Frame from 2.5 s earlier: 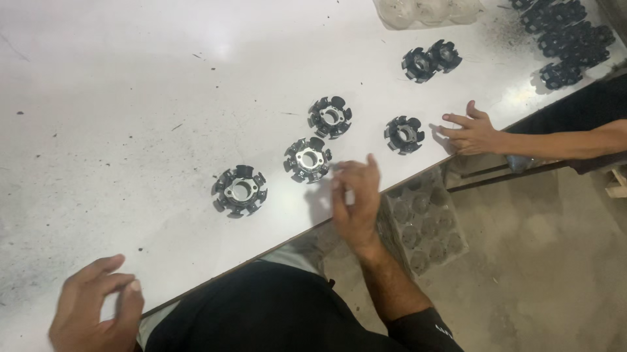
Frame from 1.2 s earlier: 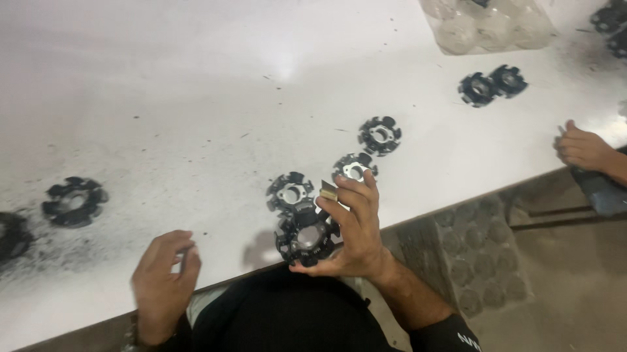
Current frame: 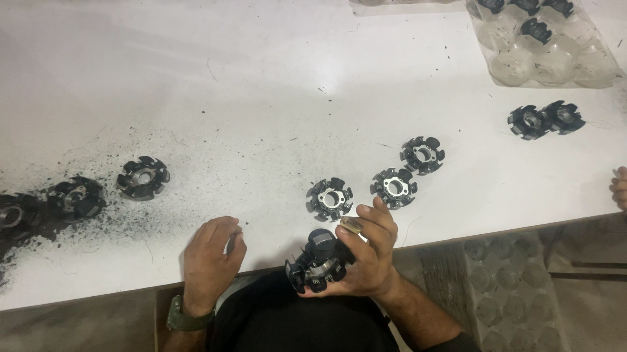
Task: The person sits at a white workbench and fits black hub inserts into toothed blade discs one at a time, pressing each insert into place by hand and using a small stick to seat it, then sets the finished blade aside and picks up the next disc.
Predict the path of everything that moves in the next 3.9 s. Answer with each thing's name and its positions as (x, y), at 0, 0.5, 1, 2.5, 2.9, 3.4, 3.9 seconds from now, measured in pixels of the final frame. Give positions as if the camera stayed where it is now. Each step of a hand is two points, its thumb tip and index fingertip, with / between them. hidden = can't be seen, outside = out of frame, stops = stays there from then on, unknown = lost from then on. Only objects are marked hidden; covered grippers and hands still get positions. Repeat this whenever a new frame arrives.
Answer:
small blade tool with cream grip: (351, 225) (355, 229) (296, 213) (340, 179) (312, 209) (310, 193) (313, 230)
black toothed disc with metal hub: (319, 262) (323, 264) (220, 260) hidden hidden hidden hidden
black toothed disc with metal hub: (330, 199) (330, 199) (330, 199) (363, 165) (373, 170) stops
black toothed disc with metal hub: (143, 178) (143, 178) (143, 178) (194, 208) (290, 230) (290, 220) (290, 220)
left hand: (238, 234)/(238, 230) (240, 233)/(237, 227) (229, 250)/(230, 228) (217, 225)/(195, 171) (302, 239)/(284, 223) (281, 240)/(273, 226) (290, 223)/(286, 215)
right hand: (298, 293)/(337, 232) (301, 293)/(342, 234) (287, 276)/(290, 223) (339, 200)/(337, 185) (310, 231)/(309, 217) (307, 215)/(308, 203) (306, 230)/(309, 220)

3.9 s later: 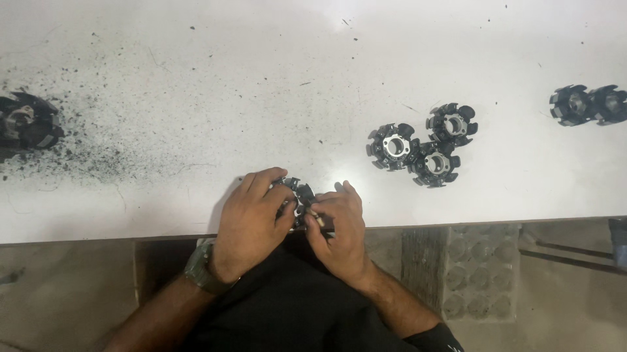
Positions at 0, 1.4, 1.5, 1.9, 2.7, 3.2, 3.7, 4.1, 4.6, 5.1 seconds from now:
small blade tool with cream grip: (318, 219) (310, 216) (308, 216) (313, 218) (321, 209) (315, 224) (309, 224) (379, 176) (454, 124) (392, 144)
black toothed disc with metal hub: (394, 147) (394, 147) (394, 147) (394, 147) (394, 147) (394, 147) (394, 147) (394, 147) (451, 88) (491, 42)
black toothed disc with metal hub: (435, 164) (435, 164) (435, 164) (435, 164) (435, 164) (435, 164) (435, 164) (435, 164) (504, 157) (559, 135)
black toothed disc with metal hub: (453, 125) (453, 125) (453, 125) (453, 125) (453, 125) (453, 125) (453, 125) (453, 125) (495, 111) (547, 78)
black toothed disc with metal hub: (292, 203) (286, 203) (283, 204) (278, 208) (292, 208) (295, 213) (291, 211) (292, 212) (441, 129) (505, 85)
left hand: (290, 206)/(286, 197) (288, 203)/(284, 197) (286, 203)/(283, 196) (274, 207)/(266, 196) (283, 200)/(285, 190) (287, 206)/(287, 194) (278, 212)/(277, 203) (277, 218)/(276, 211) (89, 236)/(83, 230) (35, 161)/outside
right hand: (308, 217)/(315, 207) (302, 212)/(302, 206) (301, 212)/(300, 205) (305, 215)/(307, 206) (312, 208)/(315, 200) (304, 220)/(310, 213) (300, 220)/(304, 212) (306, 216)/(305, 210) (450, 125)/(460, 123) (393, 149)/(400, 141)

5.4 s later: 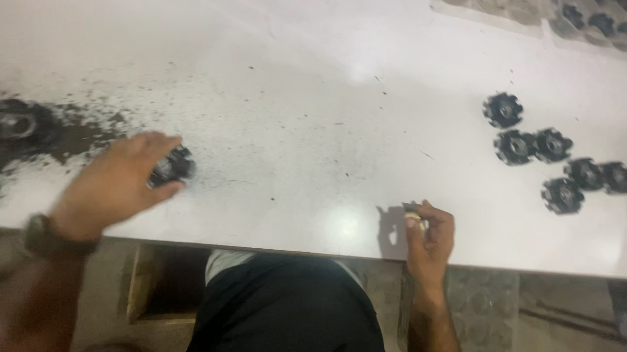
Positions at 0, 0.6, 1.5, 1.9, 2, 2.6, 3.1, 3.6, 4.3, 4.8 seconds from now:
small blade tool with cream grip: (412, 214) (355, 214) (355, 240) (356, 236) (357, 235) (356, 238) (354, 238) (361, 232) (351, 240) (351, 241)
black toothed disc with metal hub: (169, 166) (328, 234) (330, 227) (332, 227) (333, 226) (333, 226) (329, 229) (335, 229) stops
left hand: (184, 192)/(180, 138) (333, 243)/(327, 234) (334, 227)/(333, 216) (337, 231)/(337, 220) (339, 232)/(340, 220) (335, 226)/(333, 219) (329, 225)/(324, 209) (329, 221)/(328, 212) (329, 218)/(328, 213) (324, 223)/(325, 218)
right hand: (410, 218)/(417, 209) (348, 231)/(353, 223) (347, 237)/(354, 230) (349, 233)/(353, 226) (349, 232)/(354, 225) (347, 234)/(352, 227) (347, 235)/(353, 229) (354, 229)/(360, 223) (344, 238)/(351, 233) (342, 237)/(350, 234)

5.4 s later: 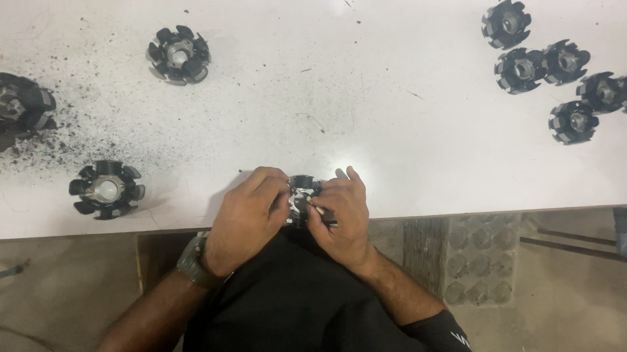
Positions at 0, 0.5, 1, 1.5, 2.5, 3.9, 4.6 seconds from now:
small blade tool with cream grip: (318, 209) (366, 189) (413, 169) (329, 209) (322, 214) (318, 215) (322, 212)
black toothed disc with metal hub: (301, 200) (300, 199) (415, 153) (433, 151) stops
black toothed disc with metal hub: (107, 190) (107, 190) (107, 191) (293, 207) (294, 200) (293, 200) (291, 206)
left hand: (286, 198)/(283, 190) (287, 202)/(283, 195) (144, 205)/(79, 152) (294, 238)/(296, 192) (295, 204)/(289, 189) (294, 199)/(289, 195) (288, 206)/(280, 189)
right hand: (310, 205)/(315, 201) (306, 207)/(308, 201) (408, 172)/(417, 169) (322, 209)/(327, 205) (312, 211)/(318, 203) (311, 212)/(313, 205) (315, 206)/(318, 202)

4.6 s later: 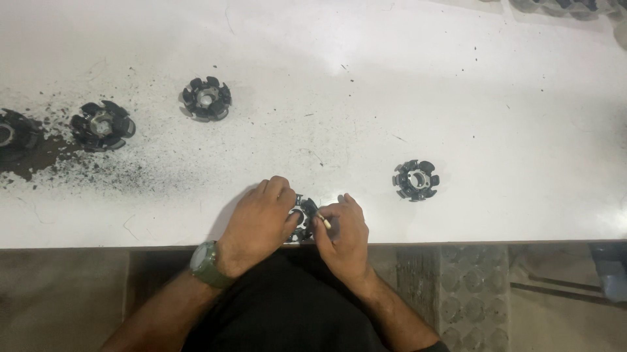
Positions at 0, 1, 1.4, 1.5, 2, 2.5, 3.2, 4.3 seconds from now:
small blade tool with cream grip: (324, 222) (326, 219) (328, 216) (328, 214) (321, 223) (320, 226) (317, 228) (471, 151)
black toothed disc with metal hub: (297, 218) (305, 216) (309, 214) (308, 215) (307, 218) (306, 218) (305, 217) (559, 123)
right hand: (318, 218)/(321, 213) (320, 217)/(325, 211) (321, 216)/(326, 210) (321, 215)/(325, 208) (314, 222)/(319, 216) (312, 223)/(317, 218) (307, 225)/(311, 218) (465, 143)/(474, 142)

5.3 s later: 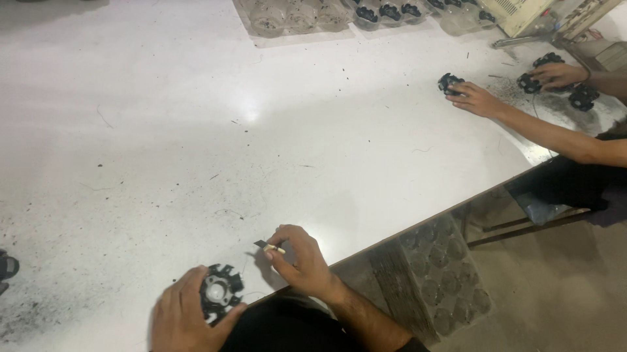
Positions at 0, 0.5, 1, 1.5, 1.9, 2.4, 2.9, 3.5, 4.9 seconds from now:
small blade tool with cream grip: (272, 248) (252, 274) (254, 271) (255, 271) (254, 262) (243, 258) (259, 290) (252, 294) (255, 283)
black toothed disc with metal hub: (218, 291) (236, 293) (227, 301) (228, 300) (227, 300) (238, 291) (233, 291) (229, 294) (228, 295)
left hand: (242, 307)/(201, 261) (252, 313)/(237, 275) (283, 328)/(276, 296) (285, 296)/(288, 270) (209, 307)/(209, 294) (238, 298)/(230, 284) (233, 293)/(228, 283) (235, 294)/(230, 286) (224, 289)/(216, 273)
right hand: (267, 254)/(271, 246) (255, 275)/(254, 269) (256, 284)/(255, 271) (258, 279)/(254, 272) (262, 273)/(254, 268) (250, 278)/(245, 266) (254, 292)/(254, 281) (247, 294)/(245, 285) (250, 283)/(249, 277)

